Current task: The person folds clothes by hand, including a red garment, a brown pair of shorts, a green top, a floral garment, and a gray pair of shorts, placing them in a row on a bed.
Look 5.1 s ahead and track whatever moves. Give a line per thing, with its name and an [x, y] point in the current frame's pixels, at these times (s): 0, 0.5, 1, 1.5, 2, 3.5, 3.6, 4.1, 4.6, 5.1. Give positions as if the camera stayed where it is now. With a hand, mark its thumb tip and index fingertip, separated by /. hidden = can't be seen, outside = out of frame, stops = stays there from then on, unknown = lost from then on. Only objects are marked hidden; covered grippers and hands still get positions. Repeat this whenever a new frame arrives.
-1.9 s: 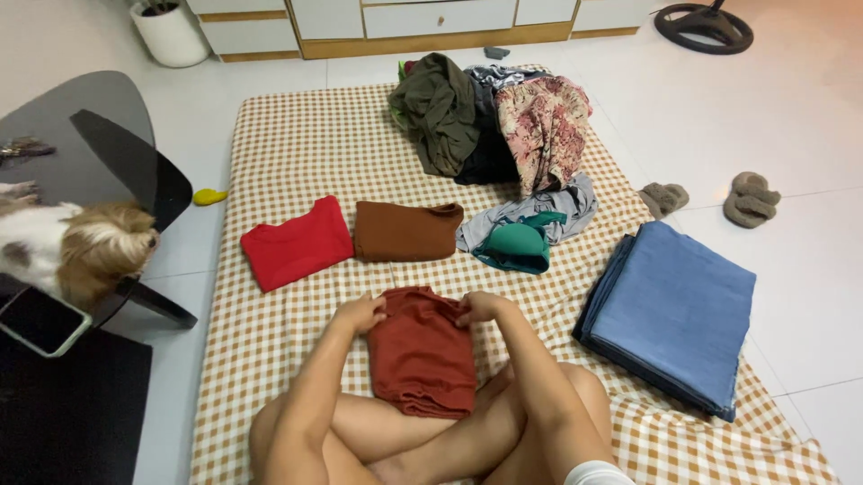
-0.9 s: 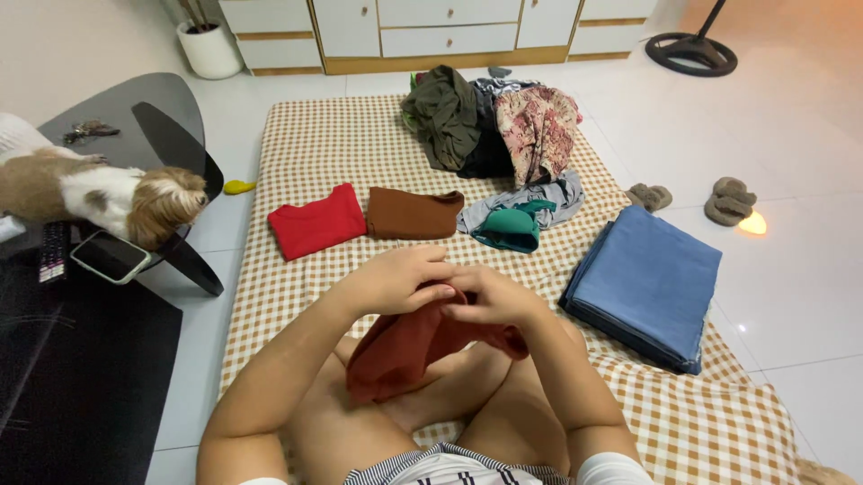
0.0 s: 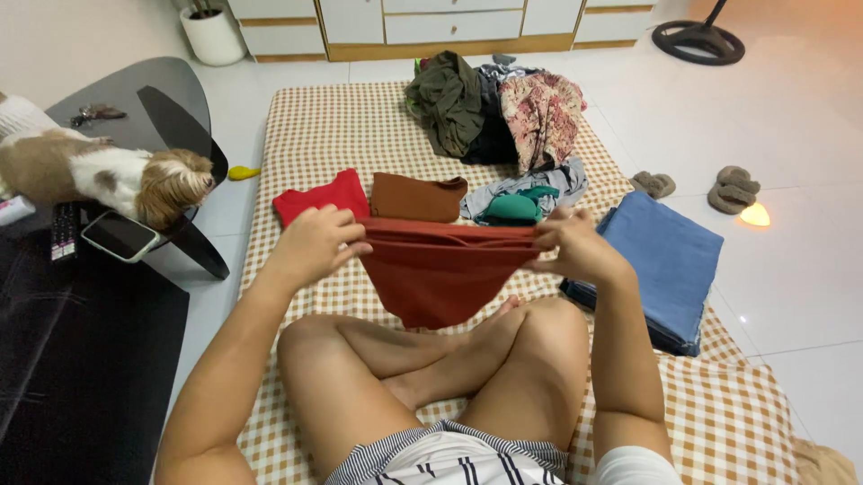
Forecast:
rust-red garment: [442, 269] [433, 291] [460, 267] [447, 268] [438, 263] [427, 292] [428, 294] [419, 228] [410, 167] [412, 164]
left hand: [368, 250]/[353, 240] [362, 231]/[357, 224] [360, 247]/[354, 238] [368, 253]/[360, 247] [353, 239]/[345, 234] [413, 274]/[401, 258] [414, 282]/[393, 266] [377, 201]/[368, 215] [375, 150]/[369, 159] [411, 168]/[400, 157]
right hand: [527, 270]/[528, 253] [524, 322]/[545, 307] [553, 279]/[555, 270] [542, 233]/[557, 232] [545, 206]/[553, 205] [432, 282]/[449, 265] [435, 285]/[458, 268] [466, 212]/[467, 218] [443, 147]/[446, 150] [419, 163]/[421, 151]

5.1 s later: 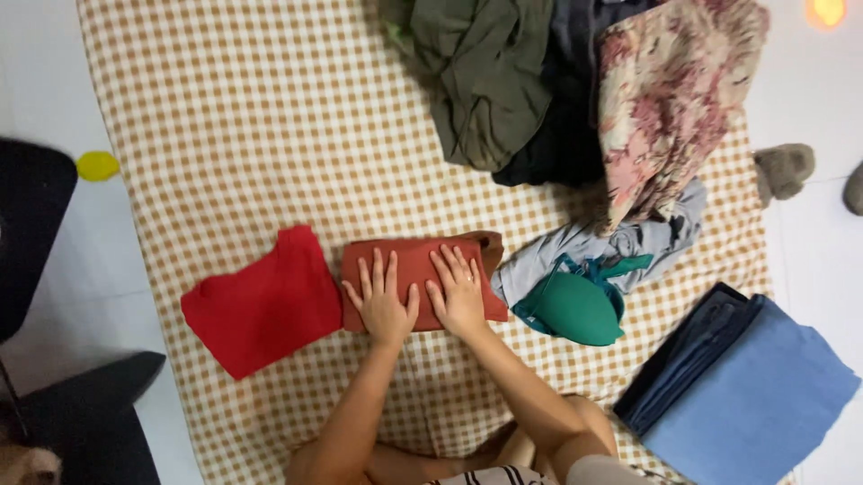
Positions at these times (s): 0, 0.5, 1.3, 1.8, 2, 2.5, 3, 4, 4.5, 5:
rust-red garment: [417, 283] outside stops
olive green T-shirt: [481, 74] [472, 43] outside outside outside outside outside outside outside outside
left hand: [413, 282]/[392, 253] [415, 288]/[393, 257] [438, 461]/[464, 438] outside outside outside outside outside unknown
right hand: [429, 284]/[434, 253] [484, 91]/[514, 50] outside outside outside outside outside outside unknown

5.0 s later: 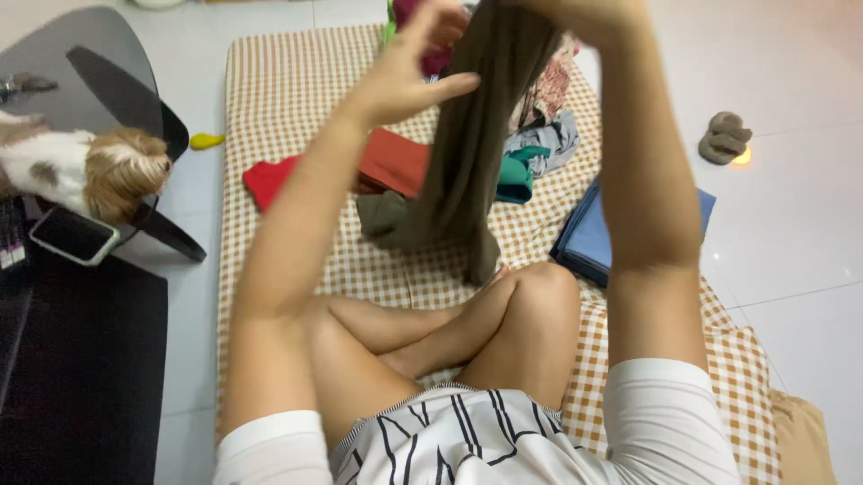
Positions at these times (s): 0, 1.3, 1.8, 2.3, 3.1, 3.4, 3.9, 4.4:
olive green T-shirt: [469, 141] hidden hidden [369, 94] [454, 347] [448, 345] [431, 341] [426, 334]

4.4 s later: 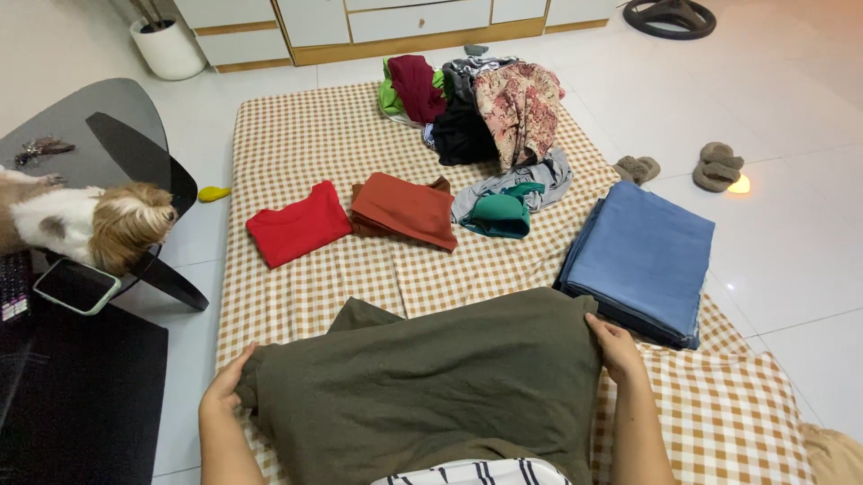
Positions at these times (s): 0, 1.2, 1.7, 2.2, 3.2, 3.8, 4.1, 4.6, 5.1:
olive green T-shirt: [425, 387] [399, 310] [388, 242] [382, 231] [435, 404] [435, 399] [432, 396] [434, 387] [425, 394]
left hand: [253, 340]/[270, 350] [124, 266]/[123, 234] [49, 201]/[64, 161] [109, 235]/[97, 228] outside [358, 439]/[341, 408] [308, 402]/[330, 403] [277, 411]/[287, 397] [356, 329]/[343, 316]
right hand: [590, 315]/[587, 324] [721, 186]/[709, 195] [717, 102]/[722, 107] [672, 156]/[681, 170] [637, 404]/[641, 390] [352, 374]/[352, 340] [348, 359]/[352, 346] [353, 460]/[357, 458] [472, 303]/[475, 300]

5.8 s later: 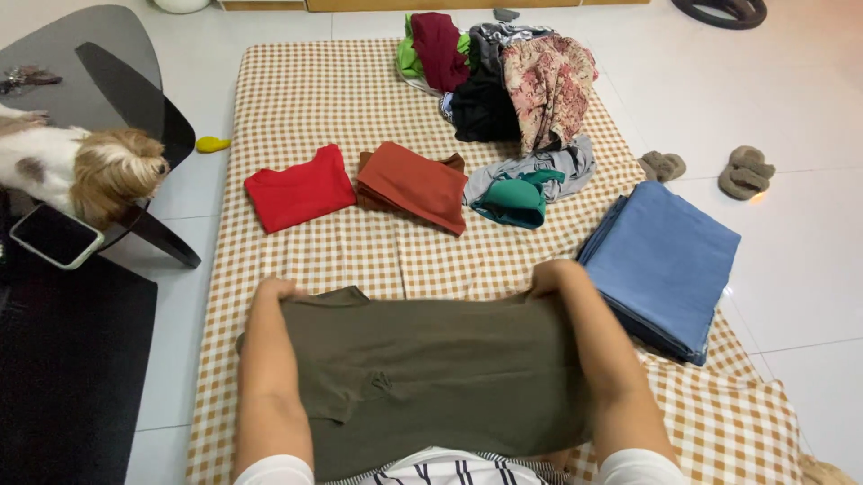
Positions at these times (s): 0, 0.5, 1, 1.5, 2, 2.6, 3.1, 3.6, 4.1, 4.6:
olive green T-shirt: [425, 377] [425, 366] [426, 394] [414, 399] [431, 367] [433, 381] [430, 387] [431, 396] [425, 397] [426, 385]
left hand: [304, 296]/[294, 285] [224, 289]/[214, 247] [231, 371]/[233, 377] [228, 360]/[232, 358] [231, 316]/[225, 328] [257, 431]/[249, 425] [257, 426]/[229, 424] [260, 398]/[259, 379] [303, 393]/[283, 362] [264, 368]/[231, 361]
right hand: [529, 302]/[540, 293] [607, 282]/[609, 272] [616, 334]/[623, 324] [598, 320]/[594, 317] [635, 295]/[642, 311] [352, 376]/[358, 355] [340, 368]/[347, 346] [371, 372]/[352, 362] [514, 357]/[513, 337] [602, 344]/[591, 335]

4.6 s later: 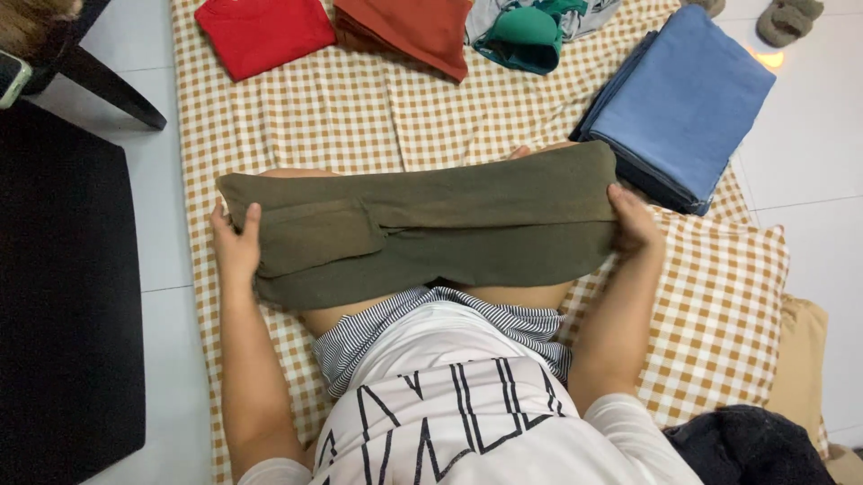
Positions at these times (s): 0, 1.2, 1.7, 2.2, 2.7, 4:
olive green T-shirt: [425, 226] [354, 237] [362, 230] [365, 216] [321, 214] [319, 243]
left hand: [254, 206]/[219, 201] [293, 240]/[286, 232] [285, 241]/[251, 229] [283, 239]/[261, 229] [279, 227]/[272, 218] [303, 297]/[296, 291]
right hand: [611, 184]/[600, 180] [329, 235]/[325, 220] [431, 177]/[445, 182] [432, 150]/[448, 127] [303, 255]/[281, 237] [335, 331]/[299, 269]

